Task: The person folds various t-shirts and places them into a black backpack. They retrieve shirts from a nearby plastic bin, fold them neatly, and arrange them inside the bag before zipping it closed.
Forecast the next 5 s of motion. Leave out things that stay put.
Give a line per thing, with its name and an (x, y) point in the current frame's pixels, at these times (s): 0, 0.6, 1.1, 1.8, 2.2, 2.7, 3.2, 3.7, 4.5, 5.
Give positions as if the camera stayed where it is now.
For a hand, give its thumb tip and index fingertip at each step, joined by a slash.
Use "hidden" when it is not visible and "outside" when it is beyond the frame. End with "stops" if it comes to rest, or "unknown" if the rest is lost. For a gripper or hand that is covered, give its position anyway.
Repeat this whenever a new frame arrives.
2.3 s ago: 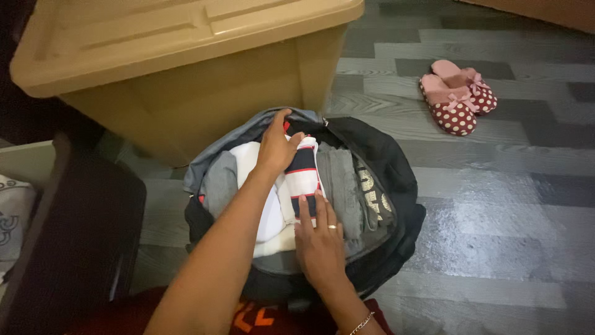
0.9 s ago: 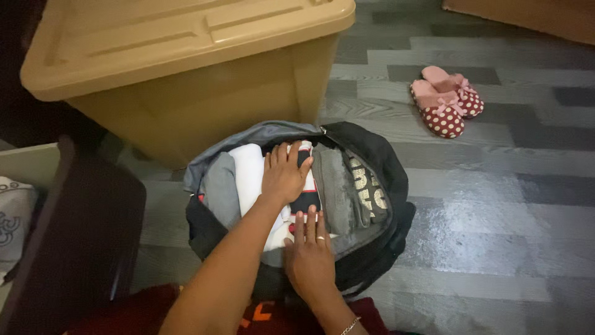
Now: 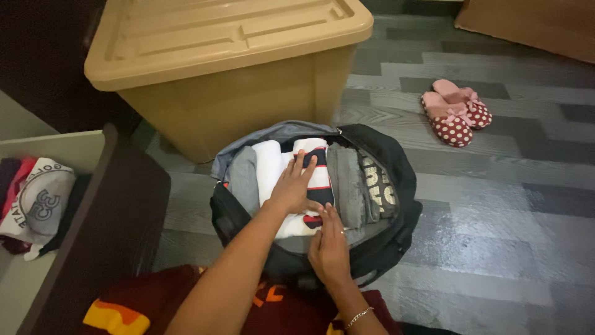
navy and white striped shirt: (312, 181) (313, 171) (313, 164) (319, 166) (325, 164) (329, 169) stops
left hand: (321, 212)/(314, 156) (324, 212)/(306, 169) (329, 215)/(316, 180) (327, 215)/(319, 187) (319, 221)/(324, 211) (217, 191)/(233, 179) (52, 219)/(109, 186) outside/(58, 202) outside/(49, 199) (87, 213)/(104, 213)
right hand: (320, 230)/(324, 209) (308, 166)/(308, 148) (307, 169)/(307, 146) (307, 179)/(310, 151) (305, 184)/(312, 164) (268, 170)/(266, 163) (185, 166)/(169, 165) (107, 179)/(102, 180) (66, 187)/(60, 191) (49, 195)/(61, 189)

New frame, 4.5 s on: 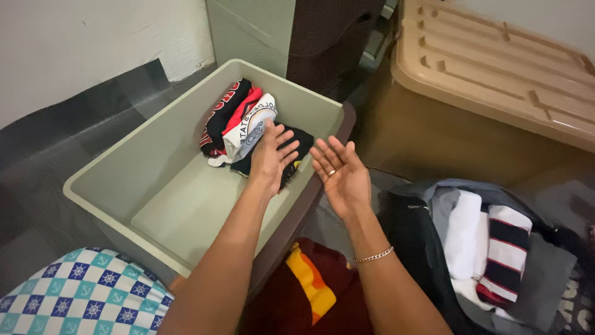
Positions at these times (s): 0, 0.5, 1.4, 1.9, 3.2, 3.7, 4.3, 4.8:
black anime print t-shirt: (284, 151) (284, 151) (273, 151) (272, 151) (284, 153) (279, 152) (258, 155) (254, 151)
left hand: (267, 123)/(282, 128) (275, 150)/(276, 155) (273, 170)/(263, 177) (280, 190)/(272, 164) (266, 171)/(264, 163) (250, 149)/(254, 139) (243, 126)/(247, 117) (209, 105)/(204, 97)
right hand: (353, 143)/(329, 138) (317, 135)/(311, 131) (300, 154)/(298, 140) (302, 147)/(304, 131) (304, 144)/(319, 123) (303, 154)/(312, 133) (269, 167)/(279, 115) (266, 156)/(270, 144)

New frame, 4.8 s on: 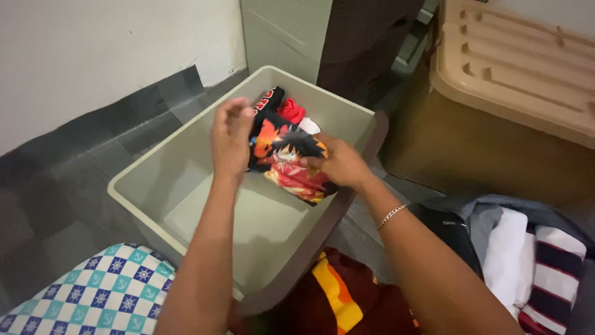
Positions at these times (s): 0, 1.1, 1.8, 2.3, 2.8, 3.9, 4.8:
black anime print t-shirt: (291, 160) (256, 147) (268, 146) (259, 147) (255, 146) (268, 154) (327, 173)
left hand: (249, 112)/(244, 104) (238, 154)/(259, 141) (249, 138)/(275, 135) (241, 139)/(258, 141) (231, 134)/(258, 128) (258, 134)/(267, 129) (300, 120)/(327, 125)
right hand: (302, 164)/(306, 152) (243, 192)/(256, 172) (265, 150)/(277, 149) (279, 191)/(269, 151) (280, 185)/(275, 142) (285, 201)/(307, 144) (335, 210)/(324, 188)

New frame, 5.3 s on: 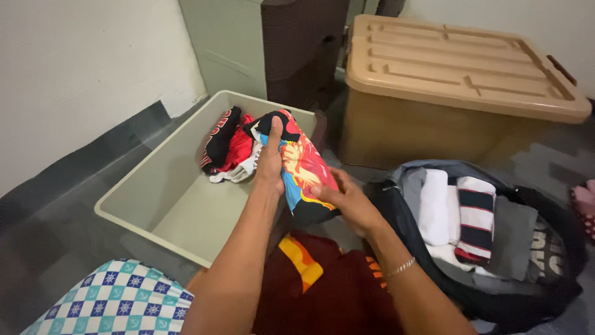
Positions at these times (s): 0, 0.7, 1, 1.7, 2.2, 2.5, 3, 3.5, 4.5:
black anime print t-shirt: (299, 167) (354, 171) (376, 180) (424, 197) (450, 207) (458, 216) (459, 216) (458, 218) (467, 222)
left hand: (275, 122)/(298, 131) (353, 132)/(349, 128) (380, 142)/(375, 139) (428, 170)/(422, 157) (450, 187)/(430, 167) (461, 197)/(443, 181) (457, 177)/(456, 189) (472, 183)/(449, 178) (480, 200)/(482, 179)
right hand: (315, 189)/(318, 172) (356, 213)/(374, 179) (386, 218)/(382, 196) (440, 233)/(416, 223) (446, 249)/(476, 217) (441, 254)/(491, 226) (455, 241)/(475, 225) (461, 240)/(478, 232) (444, 251)/(474, 234)

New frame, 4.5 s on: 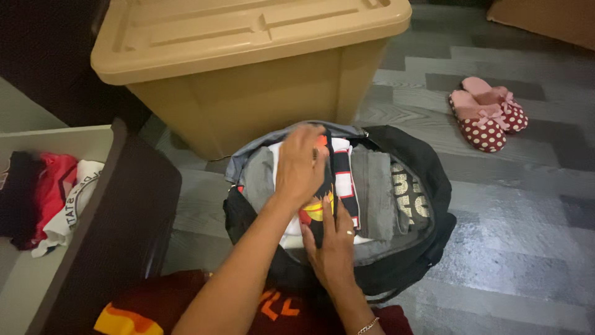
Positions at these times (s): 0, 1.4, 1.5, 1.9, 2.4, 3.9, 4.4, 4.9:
black anime print t-shirt: (317, 188) (314, 187) (314, 186) (314, 187) (316, 182) (321, 174) (328, 180) (328, 180)
left hand: (324, 155)/(316, 131) (326, 169)/(320, 145) (325, 167)/(320, 144) (321, 162)/(318, 141) (322, 183)/(316, 153) (272, 193)/(265, 165) (191, 188)/(179, 158) (95, 209)/(90, 188)
right hand: (305, 229)/(327, 199) (291, 213)/(325, 178) (291, 210)/(326, 179) (293, 210)/(323, 182) (299, 212)/(330, 182) (278, 204)/(283, 174) (209, 198)/(208, 169) (109, 221)/(97, 193)

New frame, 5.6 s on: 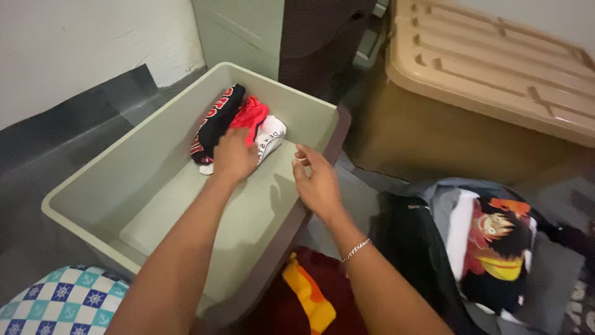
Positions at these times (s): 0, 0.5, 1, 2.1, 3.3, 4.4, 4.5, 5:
black jersey with red lettering: (217, 123) (221, 112) (221, 116) (278, 147) (220, 161) (201, 162) (196, 158) (207, 169)
left hand: (256, 148)/(246, 132) (230, 134)/(198, 109) (215, 131)/(205, 124) (284, 184)/(272, 156) (182, 170)/(216, 154) (175, 166)/(200, 152) (166, 171)/(199, 150) (166, 172)/(203, 150)
right hand: (294, 164)/(299, 145) (289, 165)/(291, 148) (286, 166)/(287, 151) (295, 132)/(273, 141) (199, 188)/(212, 153) (233, 204)/(219, 160) (235, 205)/(220, 158) (245, 205)/(228, 167)

